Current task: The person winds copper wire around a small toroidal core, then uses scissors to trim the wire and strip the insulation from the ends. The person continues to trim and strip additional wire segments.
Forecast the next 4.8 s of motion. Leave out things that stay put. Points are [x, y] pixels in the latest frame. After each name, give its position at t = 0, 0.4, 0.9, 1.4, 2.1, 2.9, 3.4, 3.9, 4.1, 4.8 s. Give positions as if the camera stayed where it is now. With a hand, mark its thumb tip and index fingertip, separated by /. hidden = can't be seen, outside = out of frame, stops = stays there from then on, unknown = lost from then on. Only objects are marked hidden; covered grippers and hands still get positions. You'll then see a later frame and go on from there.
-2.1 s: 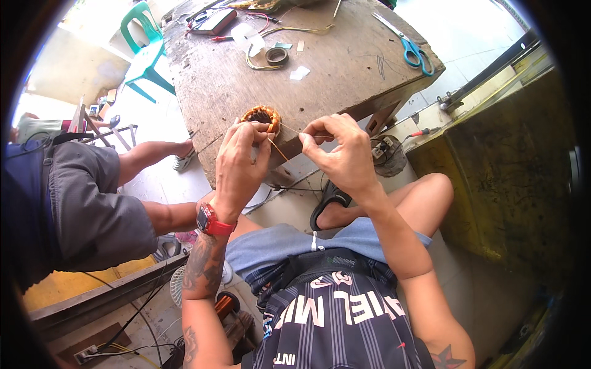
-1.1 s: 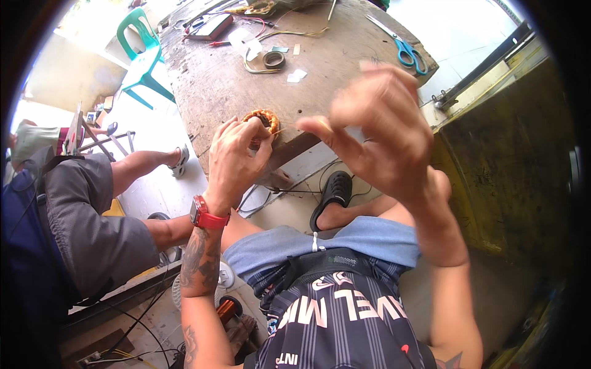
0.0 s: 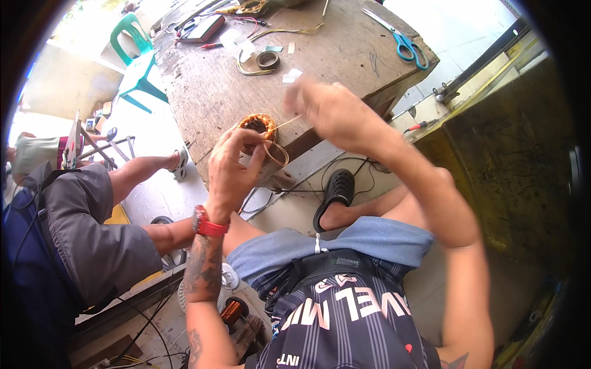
tan binding string: [279, 143] [279, 142] [279, 141] [252, 169] [286, 150] [275, 138] [281, 155] [272, 145] [288, 135] [268, 137]
left hand: [263, 148]/[260, 142] [264, 148]/[257, 146] [267, 146]/[261, 141] [261, 151]/[259, 144] [269, 146]/[264, 142] [267, 148]/[269, 132] [259, 133]/[258, 130] [261, 141]/[253, 128] [260, 130]/[258, 127] [258, 136]/[248, 121]
right hand: [291, 117]/[297, 107] [309, 122]/[317, 98] [292, 152]/[299, 147] [271, 138]/[265, 126] [307, 164]/[322, 182] [281, 138]/[282, 137] [305, 182]/[299, 176] [282, 149]/[282, 142] [301, 159]/[300, 152] [281, 147]/[285, 142]

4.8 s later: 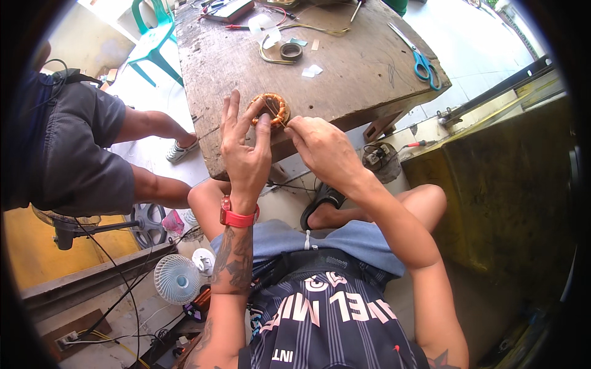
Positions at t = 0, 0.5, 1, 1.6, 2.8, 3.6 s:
blue-handled scissors: [416, 54] [416, 54] [416, 54] [418, 59] [263, 165] [358, 78]
tan binding string: [281, 122] [294, 120] [294, 136] [261, 150] [238, 198] [253, 164]
left hand: [270, 119]/[263, 103] [278, 113]/[275, 109] [280, 126]/[271, 103] [247, 139]/[243, 131] [239, 146]/[241, 146] [238, 145]/[231, 139]
right hand: [290, 134]/[295, 131] [310, 133]/[314, 130] [384, 82]/[387, 74] [432, 77]/[435, 67] [275, 176]/[267, 197] [372, 109]/[371, 89]

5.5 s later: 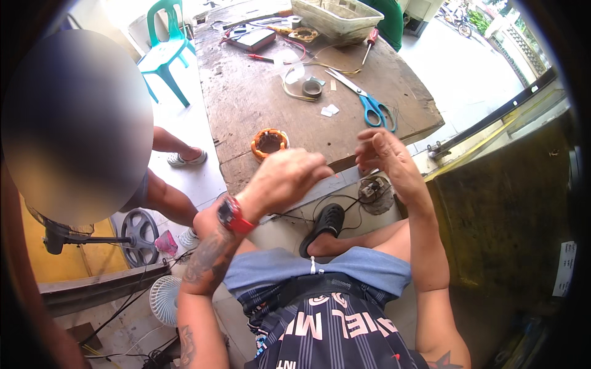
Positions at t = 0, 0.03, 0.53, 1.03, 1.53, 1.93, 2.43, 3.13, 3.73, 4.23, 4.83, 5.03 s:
left hand: [322, 169]/[312, 165] [328, 184]/[317, 179] [274, 179]/[273, 161] [251, 149]/[250, 143] [175, 139]/[181, 136] [291, 185]/[301, 187] [273, 167]/[277, 148] [287, 197]/[284, 197] [274, 180]/[276, 178] [279, 181]/[278, 177] [284, 191]/[286, 187] [277, 183]/[279, 179]
right hand: [363, 141]/[347, 153] [358, 144]/[341, 157] [301, 167]/[289, 177] [301, 148]/[285, 143] [369, 92]/[369, 90] [308, 173]/[291, 184] [295, 171]/[286, 172] [294, 186]/[291, 184] [302, 171]/[295, 172] [297, 188]/[293, 173] [294, 193]/[291, 182] [299, 188]/[296, 180]

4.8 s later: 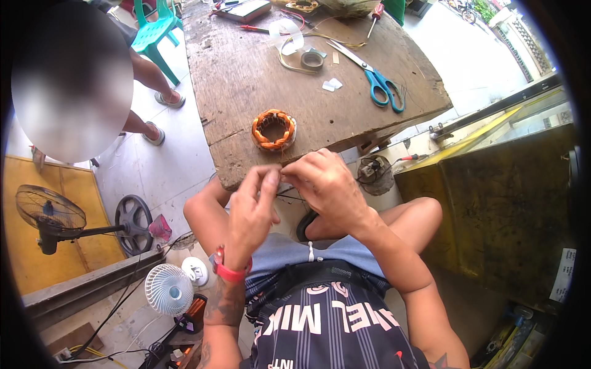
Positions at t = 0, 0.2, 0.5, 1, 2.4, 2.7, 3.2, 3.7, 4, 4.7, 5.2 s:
copper-wound ring core: [273, 130] [273, 130] [273, 130] [273, 130] [273, 130] [273, 130] [273, 130] [273, 130] [273, 130] [279, 130] [261, 136]
left hand: [281, 177]/[283, 173] [273, 169]/[275, 164] [276, 166]/[278, 160] [283, 163]/[280, 158] [280, 172]/[277, 165] [279, 168]/[277, 160] [279, 183]/[277, 173] [269, 174]/[245, 144] [323, 153]/[312, 139] [295, 167]/[313, 137] [315, 147]/[312, 113]
right hand: [292, 180]/[289, 168] [298, 174]/[295, 165] [298, 176]/[296, 163] [301, 177]/[302, 165] [299, 176]/[300, 168] [298, 183]/[294, 173] [295, 180]/[291, 171] [294, 186]/[292, 177] [354, 175]/[357, 156] [295, 159]/[296, 158] [323, 127]/[322, 120]

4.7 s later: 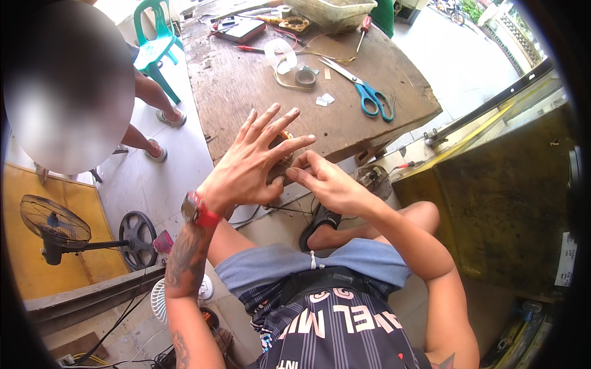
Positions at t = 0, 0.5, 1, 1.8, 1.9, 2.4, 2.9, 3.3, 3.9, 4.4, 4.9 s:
copper-wound ring core: [277, 144] [262, 151] stops
blue-handled scissors: [360, 86] [360, 86] [360, 86] [413, 100] [419, 119] [343, 170] [346, 164] [332, 161] [331, 171] [354, 186] [348, 182]
left hand: [294, 178]/[309, 149] [311, 159]/[307, 128] [305, 133]/[301, 130] [310, 131]/[303, 131] [309, 130]/[303, 131] [309, 133]/[303, 131] [292, 135]/[290, 106] [295, 147]/[293, 116] [287, 156]/[285, 153] stops
right hand: [294, 171]/[295, 170] [317, 140]/[317, 133] [336, 111]/[338, 104] [411, 77]/[402, 77] [416, 92]/[402, 91] [330, 149]/[328, 143] [315, 144]/[311, 137] [304, 134]/[301, 135] [308, 143]/[306, 145] [335, 177]/[352, 151] [339, 173]/[345, 153]

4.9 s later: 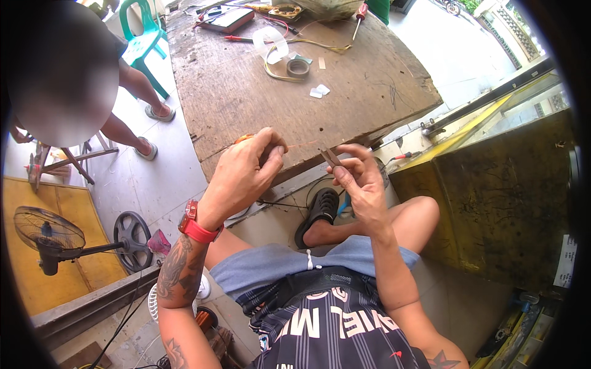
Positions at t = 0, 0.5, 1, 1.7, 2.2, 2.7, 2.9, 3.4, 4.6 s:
copper-wound ring core: [249, 148] [249, 147] [249, 146] [250, 147] [262, 148] stops
blue-handled scissors: [346, 180] [349, 187] [337, 197] [319, 206] [363, 194] [365, 202] [353, 182] [363, 206] [312, 227]
left hand: [279, 152]/[276, 148] [279, 151]/[276, 147] [277, 150]/[276, 147] [280, 159]/[279, 151] [284, 180]/[286, 173] [284, 179]/[286, 172] [285, 179]/[286, 172] [285, 180]/[287, 173] [284, 173]/[289, 166]
right hand: [336, 170]/[342, 148] [352, 174]/[352, 161] [330, 181]/[329, 165] [324, 171]/[316, 152] [322, 222]/[299, 204] [320, 216]/[301, 203] [317, 210]/[296, 194] [314, 219]/[299, 210] [326, 184]/[317, 166]

